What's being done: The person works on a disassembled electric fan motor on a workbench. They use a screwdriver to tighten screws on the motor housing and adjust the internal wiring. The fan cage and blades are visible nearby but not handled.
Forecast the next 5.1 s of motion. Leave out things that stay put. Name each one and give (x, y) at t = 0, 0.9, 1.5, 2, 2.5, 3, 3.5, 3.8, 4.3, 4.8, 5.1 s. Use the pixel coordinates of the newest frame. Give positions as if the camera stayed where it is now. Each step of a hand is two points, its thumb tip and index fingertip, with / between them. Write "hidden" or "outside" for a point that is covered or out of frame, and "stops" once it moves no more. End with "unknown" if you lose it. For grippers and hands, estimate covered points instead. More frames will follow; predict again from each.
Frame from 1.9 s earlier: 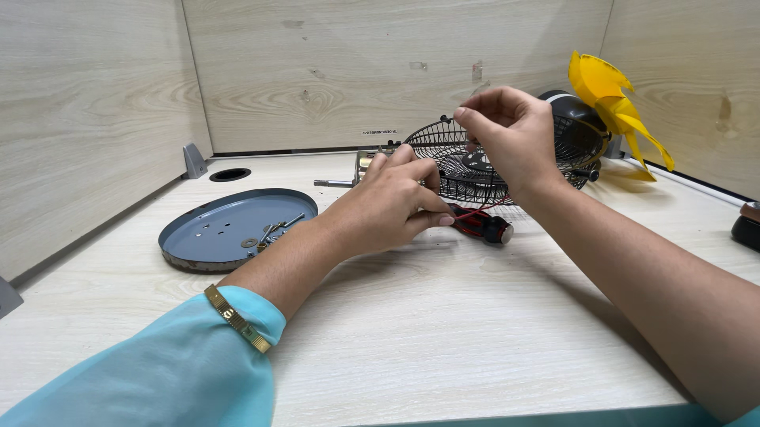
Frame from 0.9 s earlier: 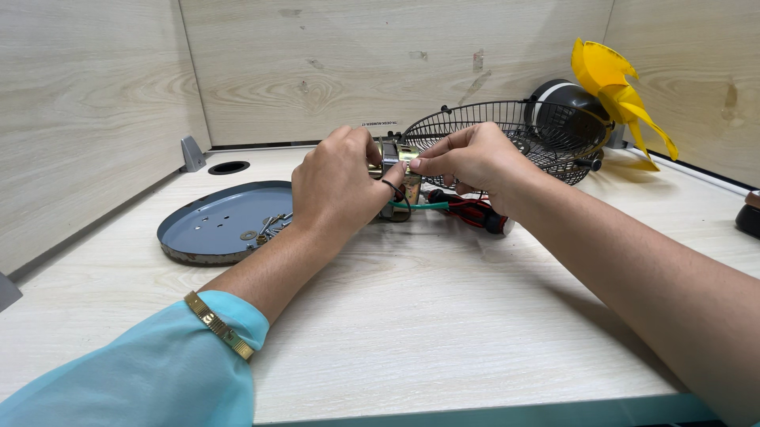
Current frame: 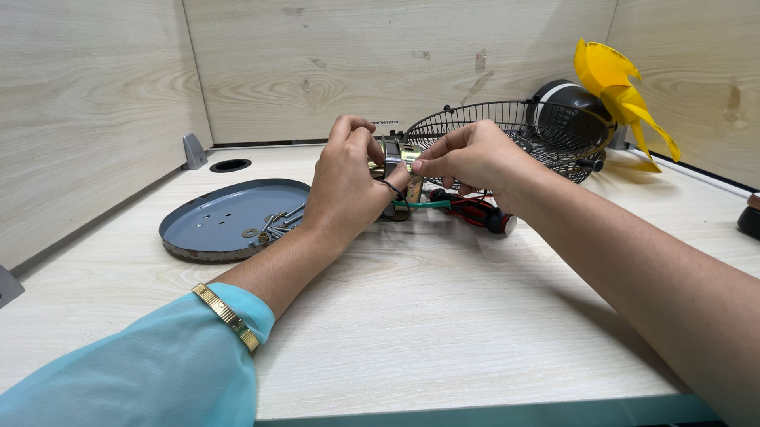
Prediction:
left hand: (410, 168)/(380, 151) (408, 166)/(381, 161) (410, 166)/(382, 157) (405, 167)/(382, 160) (409, 165)/(384, 163) (408, 169)/(384, 164) (405, 168)/(383, 161) (406, 169)/(386, 162) (405, 171)/(384, 167) (404, 171)/(382, 166) (401, 170)/(378, 163)
right hand: (413, 174)/(421, 172) (414, 166)/(421, 162) (412, 163)/(420, 159) (412, 158)/(419, 155) (417, 165)/(424, 163) (412, 157)/(420, 171) (416, 171)/(423, 163) (414, 170)/(418, 163) (428, 162)/(428, 155) (429, 159)/(429, 126) (419, 165)/(424, 133)

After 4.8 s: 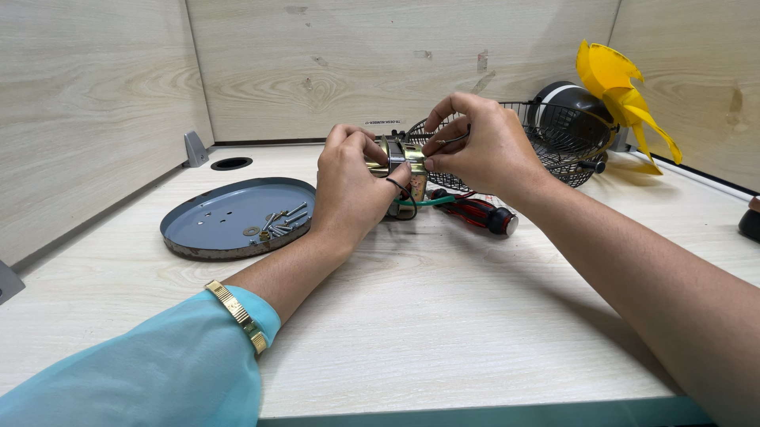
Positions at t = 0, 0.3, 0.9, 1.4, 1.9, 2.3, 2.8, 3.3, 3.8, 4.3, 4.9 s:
small metal nut: hidden hidden hidden hidden hidden (428, 216) (428, 216) (428, 216) (411, 162) (393, 104) (411, 135)
left hand: (405, 171)/(384, 166) (402, 170)/(379, 163) (402, 170)/(379, 166) (400, 168)/(380, 164) (401, 169)/(380, 164) (400, 167)/(379, 166) (396, 166)/(372, 162) (387, 147)/(368, 166) (380, 136)/(354, 148) (398, 164)/(368, 160) (389, 163)/(371, 163)
right hand: (430, 159)/(431, 127) (420, 165)/(426, 133) (415, 164)/(429, 130) (413, 159)/(427, 128) (412, 155)/(415, 150) (406, 165)/(422, 150) (383, 245)/(382, 236) (467, 215)/(470, 212) (523, 246)/(523, 250) (397, 104)/(396, 108) (420, 144)/(420, 132)

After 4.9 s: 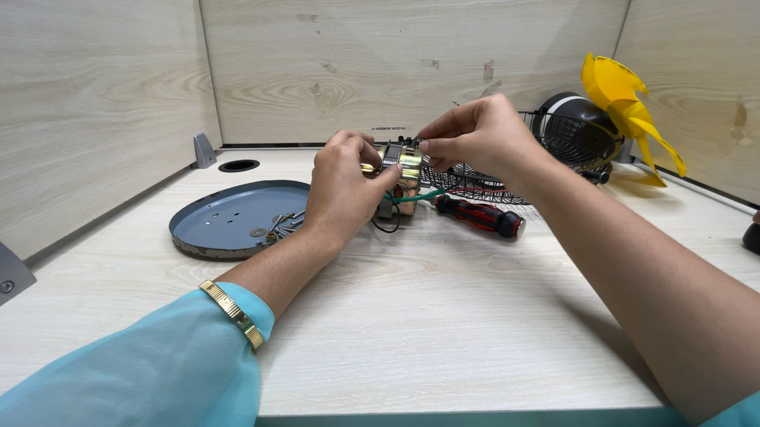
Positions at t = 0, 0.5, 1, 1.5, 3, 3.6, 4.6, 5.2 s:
small metal nut: (418, 142) (409, 170) (405, 170) (404, 170) hidden (404, 171) hidden hidden
right hand: (427, 151)/(427, 139) (416, 175)/(415, 164) (409, 175)/(411, 168) (406, 172)/(413, 165) (413, 164)/(412, 159) (407, 173)/(415, 164) (412, 150)/(414, 154) (406, 161)/(413, 159)

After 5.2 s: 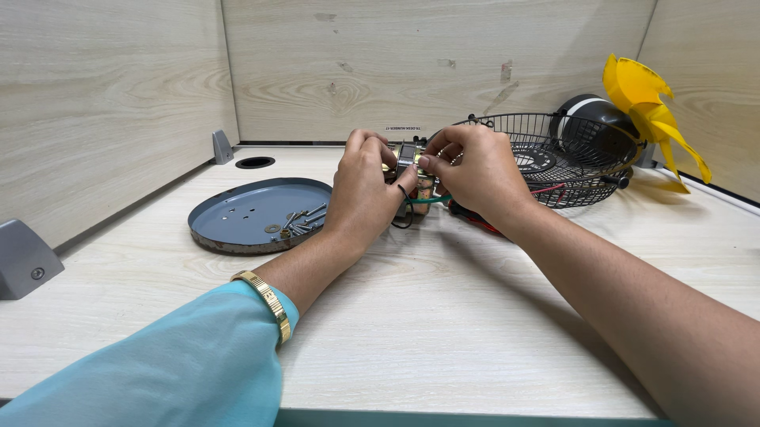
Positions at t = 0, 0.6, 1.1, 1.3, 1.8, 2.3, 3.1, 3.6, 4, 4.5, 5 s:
metal fan motor with wires: (408, 183) (408, 183) (407, 182) (408, 182) (408, 183) (406, 182) (403, 185) (399, 185) (397, 183) stops
left hand: (414, 171)/(394, 164) (412, 171)/(393, 164) (412, 172)/(393, 165) (412, 173)/(394, 165) (413, 171)/(395, 165) (412, 170)/(392, 165) (398, 162)/(397, 144) (407, 168)/(410, 138) (408, 170)/(416, 155) (409, 167)/(424, 151) (402, 166)/(410, 149)
right hand: (422, 162)/(429, 160) (424, 172)/(432, 166) (421, 169)/(427, 161) (428, 163)/(427, 159) (423, 172)/(430, 163) (427, 167)/(426, 161) (425, 172)/(429, 166) (443, 152)/(440, 149) (449, 139)/(441, 140) (441, 149)/(441, 153) (424, 155)/(425, 159)

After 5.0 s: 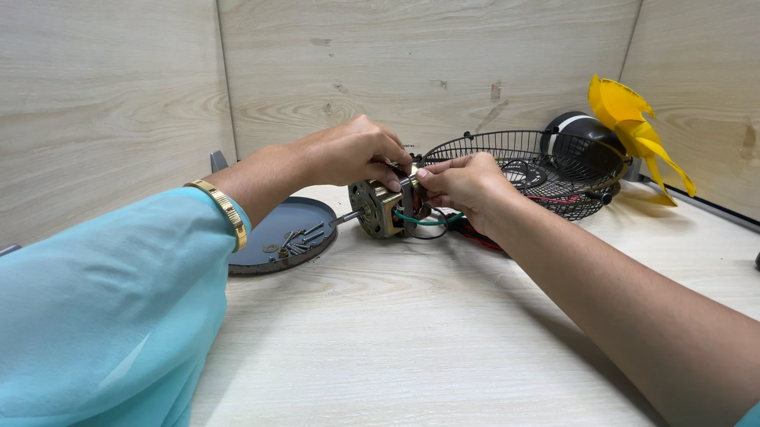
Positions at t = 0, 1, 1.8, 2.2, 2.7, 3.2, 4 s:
right hand: (419, 176)/(420, 179) (416, 175)/(419, 181) (414, 174)/(418, 177) (411, 167)/(422, 176) (419, 183)/(414, 181) (409, 165)/(410, 170) (410, 179)/(404, 177)

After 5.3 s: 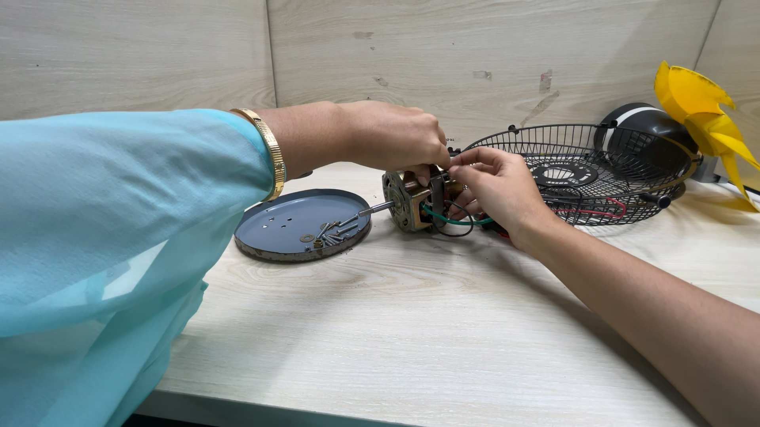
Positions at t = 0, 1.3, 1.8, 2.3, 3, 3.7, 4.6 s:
left hand: (431, 180)/(440, 170) (413, 176)/(417, 166) (411, 173)/(420, 167) (412, 171)/(425, 166) (410, 164)/(443, 178) (413, 185)/(404, 188) (444, 182)/(418, 185)
right hand: (454, 167)/(449, 165) (437, 181)/(434, 163) (435, 175)/(437, 171) (440, 183)/(445, 177) (435, 179)/(442, 178) (440, 187)/(444, 177) (446, 177)/(450, 175)

